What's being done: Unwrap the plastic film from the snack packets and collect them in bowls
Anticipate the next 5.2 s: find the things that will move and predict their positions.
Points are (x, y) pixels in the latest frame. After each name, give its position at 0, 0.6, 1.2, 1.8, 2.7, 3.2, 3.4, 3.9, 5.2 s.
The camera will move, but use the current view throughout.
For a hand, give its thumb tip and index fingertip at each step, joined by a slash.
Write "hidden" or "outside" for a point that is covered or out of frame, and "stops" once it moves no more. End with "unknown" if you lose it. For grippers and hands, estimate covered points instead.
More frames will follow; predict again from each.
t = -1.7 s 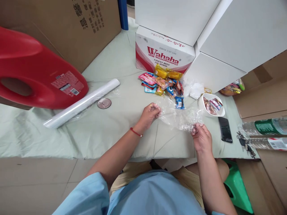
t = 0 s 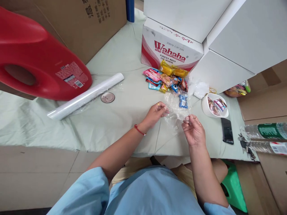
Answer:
clear plastic film sheet: (176, 112) (178, 123) (176, 114) (190, 117) (167, 118) (167, 125) (162, 125) (169, 125) (167, 126)
left hand: (170, 108)/(165, 109) (162, 107)/(159, 108) (164, 113)/(162, 112) (168, 106)/(162, 111) (148, 120)/(146, 125) (146, 129)/(143, 139) (148, 131)/(145, 142) (165, 118)/(165, 119) (159, 119)/(161, 110)
right hand: (190, 116)/(191, 117) (196, 129)/(197, 130) (189, 117)/(187, 118) (185, 127)/(184, 117) (178, 130)/(181, 120) (196, 128)/(193, 126) (168, 132)/(163, 126) (145, 145)/(143, 137) (178, 98)/(176, 92)

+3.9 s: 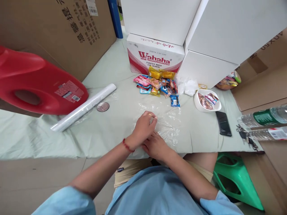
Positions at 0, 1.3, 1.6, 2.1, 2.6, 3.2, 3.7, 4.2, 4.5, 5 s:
clear plastic film sheet: (161, 124) (158, 133) stops
pink snack packet: (143, 80) (143, 80) (143, 80) (139, 76) (172, 95) (159, 121) (167, 119) (159, 121) stops
left hand: (155, 118)/(156, 119) (151, 120)/(153, 112) (151, 120)/(152, 111) (151, 120)/(152, 112) (151, 120)/(150, 110) (149, 119)/(150, 109) (149, 122)/(147, 112) stops
right hand: (140, 146)/(138, 139) (167, 98)/(164, 93) (157, 88)/(154, 83) (145, 78)/(145, 80) (177, 94)/(179, 97) (160, 129)/(158, 117) (166, 126)/(164, 115) (159, 113)/(157, 111) (146, 94)/(146, 94) (148, 91)/(147, 91)

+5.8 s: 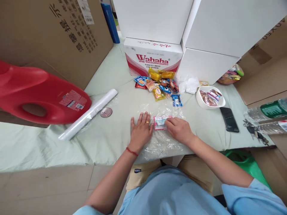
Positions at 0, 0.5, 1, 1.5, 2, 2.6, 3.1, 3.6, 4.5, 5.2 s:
clear plastic film sheet: (162, 134) (162, 134) (162, 134) (162, 134) (162, 134) (162, 134) (163, 133) (158, 122) (159, 121) (159, 125)
left hand: (153, 124)/(151, 115) (152, 124)/(151, 115) (152, 124)/(151, 115) (148, 124)/(149, 115) (145, 141)/(151, 135) (142, 143)/(146, 131) (143, 150)/(147, 151) (135, 117)/(136, 118) (162, 132)/(167, 125) (162, 132)/(166, 126)
right hand: (168, 124)/(166, 124) (164, 130)/(159, 119) (163, 132)/(157, 123) (166, 129)/(162, 122) (182, 136)/(178, 134) (165, 133)/(160, 127) (183, 145)/(178, 144) (177, 116)/(175, 115) (166, 112)/(162, 111) (166, 121)/(160, 120)

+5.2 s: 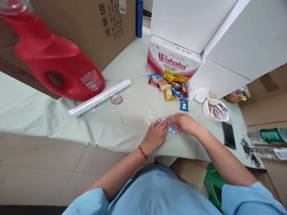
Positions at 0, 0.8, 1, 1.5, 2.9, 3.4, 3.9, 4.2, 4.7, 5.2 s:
clear plastic film sheet: (163, 124) (166, 125) (167, 125) (171, 125) (168, 125) (191, 127) (206, 115) (213, 109) stops
pink snack packet: (168, 125) (168, 125) (168, 125) (166, 124) (168, 123) (191, 127) (206, 115) (213, 109) stops
light blue snack packet: (170, 127) (170, 127) (170, 127) (165, 123) (169, 125) hidden hidden hidden hidden hidden
clear plastic film sheet: hidden hidden hidden hidden hidden hidden (193, 92) (193, 92) (194, 90) (187, 112)
left hand: (165, 131)/(170, 127) (156, 117)/(149, 110) (155, 124)/(156, 121) (171, 138)/(176, 129) (167, 129)/(170, 121) (165, 145)/(174, 141) (138, 131)/(141, 129) (137, 131)/(140, 129) (137, 132)/(140, 130) (160, 119)/(161, 116)
right hand: (171, 122)/(165, 119) (170, 134)/(161, 128) (170, 134)/(160, 128) (183, 127)/(184, 121) (172, 124)/(171, 125) (199, 129)/(199, 125) unknown

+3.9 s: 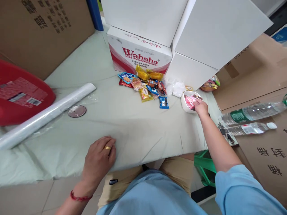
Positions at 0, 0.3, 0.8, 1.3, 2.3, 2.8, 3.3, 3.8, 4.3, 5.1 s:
clear plastic film sheet: (185, 109) (191, 102) stops
pink snack packet: (185, 109) (191, 102) stops
clear plastic film sheet: (170, 88) (170, 88) (171, 86) (165, 111) (151, 121) (151, 117) (152, 121) (161, 111) (152, 117) (155, 118)
left hand: (113, 145)/(116, 141) (112, 145)/(116, 141) (112, 146)/(116, 142) (135, 126)/(137, 122) (147, 117)/(143, 117) (143, 122)/(144, 117) (143, 122)/(144, 118) (145, 111)/(143, 115) (149, 119)/(148, 116) (146, 117)/(145, 114)

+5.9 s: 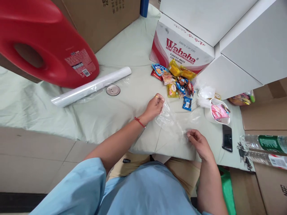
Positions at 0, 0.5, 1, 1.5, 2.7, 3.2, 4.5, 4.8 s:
clear plastic film sheet: (173, 121) (172, 124) (177, 131) (177, 130) (171, 133) stops
yellow snack packet: (172, 90) (172, 90) (172, 90) (172, 90) (172, 90) (169, 92) (185, 124) (172, 127)
left hand: (166, 98)/(162, 101) (168, 98)/(163, 104) (165, 110)/(165, 109) (158, 120)/(166, 116) (152, 126)/(156, 116) (152, 126)/(155, 116) (151, 132)/(152, 119) (149, 133)/(150, 121)
right hand: (190, 133)/(191, 131) (189, 122)/(189, 123) (199, 130)/(202, 131) (169, 145)/(162, 138) (179, 97)/(175, 94) (165, 97)/(171, 89) (187, 130)/(187, 121) (177, 130)/(173, 122)

